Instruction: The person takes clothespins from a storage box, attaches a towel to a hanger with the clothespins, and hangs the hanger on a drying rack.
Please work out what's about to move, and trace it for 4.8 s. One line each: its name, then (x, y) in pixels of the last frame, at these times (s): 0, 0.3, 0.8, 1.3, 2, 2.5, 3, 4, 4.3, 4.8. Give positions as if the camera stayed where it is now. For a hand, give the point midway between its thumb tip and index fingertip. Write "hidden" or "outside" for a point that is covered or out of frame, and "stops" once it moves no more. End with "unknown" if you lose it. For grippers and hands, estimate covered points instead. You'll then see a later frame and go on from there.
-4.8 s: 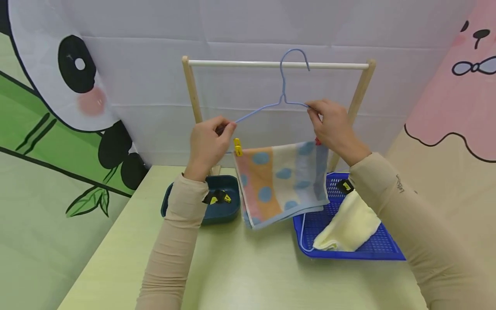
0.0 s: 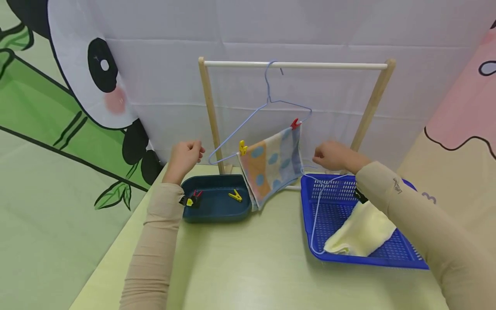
light blue wire hanger: (325, 182) (325, 182) (325, 182) (325, 182) (326, 182) (325, 182) (325, 182) (327, 180) (328, 179) (338, 177)
left hand: (196, 147) (197, 155) (205, 168) (222, 178) (230, 191) (231, 191) (229, 194) stops
right hand: (306, 162) (313, 168) (322, 178) (318, 178) (316, 185) (313, 184) (313, 184) (315, 181) (316, 178) (326, 174)

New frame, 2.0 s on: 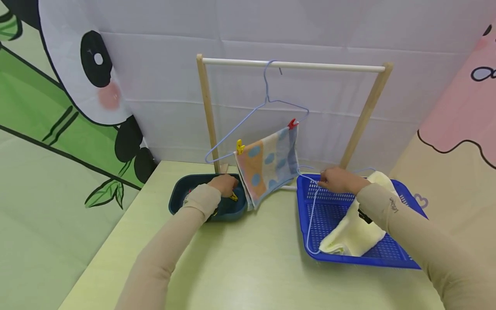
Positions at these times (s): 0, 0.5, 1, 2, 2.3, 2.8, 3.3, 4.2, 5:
light blue wire hanger: (322, 183) (322, 183) (322, 183) (323, 181) (325, 180) (335, 177) (347, 173) (363, 169) (368, 161)
pale yellow towel: (357, 227) (357, 227) (357, 227) (357, 227) (357, 227) (357, 226) (358, 224) (357, 218) (353, 209)
yellow clothespin: (233, 196) (233, 196) (233, 197) (230, 200) (230, 199) (230, 195) (226, 185) (224, 175) (232, 196)
left hand: (226, 190) (227, 191) (225, 194) (223, 196) (224, 195) (222, 193) (216, 191) (215, 181) (224, 196)
right hand: (312, 186) (310, 185) (310, 185) (311, 181) (313, 179) (323, 174) (335, 171) (350, 159) (359, 151)

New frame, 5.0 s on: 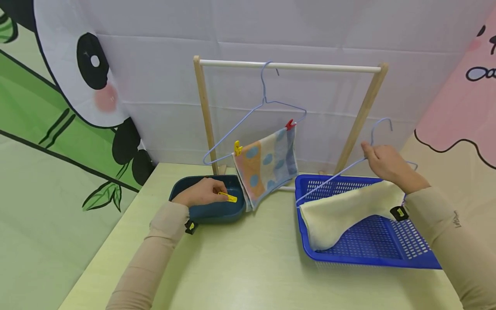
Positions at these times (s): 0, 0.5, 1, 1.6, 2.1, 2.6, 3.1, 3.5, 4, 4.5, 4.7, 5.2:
pale yellow towel: (350, 208) (350, 200) stops
yellow clothespin: (229, 197) (243, 197) (255, 194) (267, 188) (272, 185) (274, 184) (278, 181) (281, 180) (287, 181) stops
left hand: (222, 197) (236, 198) (248, 195) (260, 188) (261, 187) (263, 187) (270, 180) (275, 178) (280, 181) (283, 183) stops

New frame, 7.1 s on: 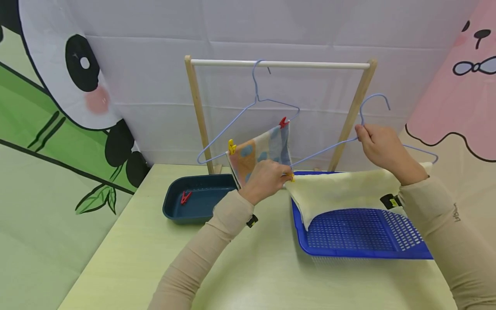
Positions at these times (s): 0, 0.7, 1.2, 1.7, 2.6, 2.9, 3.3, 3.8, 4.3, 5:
light blue wire hanger: (358, 139) (358, 139) (361, 139) (360, 140) (359, 144) (358, 146) (357, 147) (355, 148) stops
left hand: (286, 178) (286, 178) (286, 174) (280, 169) (246, 186) (233, 187) (216, 186) (202, 186) (193, 186) (188, 184)
right hand: (350, 135) (350, 133) (352, 133) (352, 134) (350, 142) (351, 145) (351, 146) (349, 148) stops

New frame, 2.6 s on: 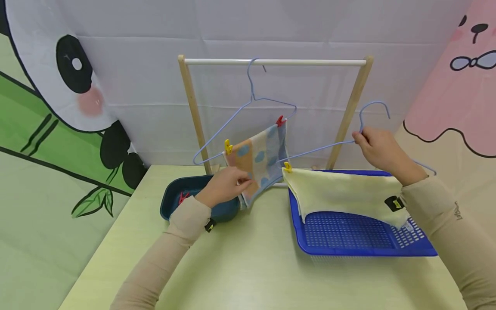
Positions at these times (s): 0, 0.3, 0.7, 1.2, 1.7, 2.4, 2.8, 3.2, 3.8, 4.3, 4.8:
light blue wire hanger: (357, 142) (355, 144) (354, 145) (353, 146) (351, 148) stops
left hand: (243, 186) (230, 187) (212, 186) (199, 186) (190, 187) (185, 185) (186, 188) (187, 187) (187, 191) stops
right hand: (348, 140) (348, 143) (348, 144) (347, 146) (346, 147) stops

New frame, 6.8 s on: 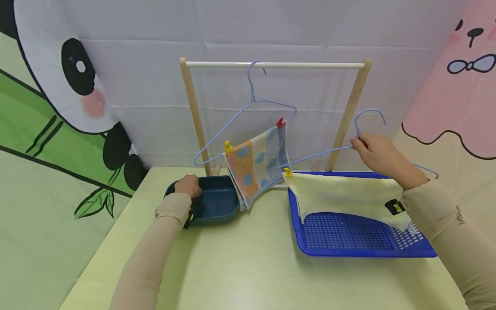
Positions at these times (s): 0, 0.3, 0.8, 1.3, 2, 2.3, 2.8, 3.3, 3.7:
light blue wire hanger: (353, 147) (355, 146) (357, 143) (357, 139) (352, 136) (343, 139) (333, 146) (332, 150) (329, 151)
pale yellow towel: (345, 195) (345, 194) (347, 192) (345, 190) (339, 189) (334, 188) (329, 196) (328, 203) (324, 204)
yellow clothespin: (288, 172) (287, 170) (288, 166) (285, 161) (278, 156) (273, 157) (267, 156) (269, 150) (271, 146)
red clothespin: hidden hidden hidden (215, 196) (237, 197) (245, 191) (258, 181) (274, 184) (285, 186)
left hand: (191, 190) (191, 190) (196, 188) (208, 191) (230, 192) (241, 188) (255, 183) (272, 187) (282, 189)
right hand: (346, 146) (346, 142) (349, 141) (348, 136) (341, 132) (332, 137) (322, 144) (320, 145) (318, 146)

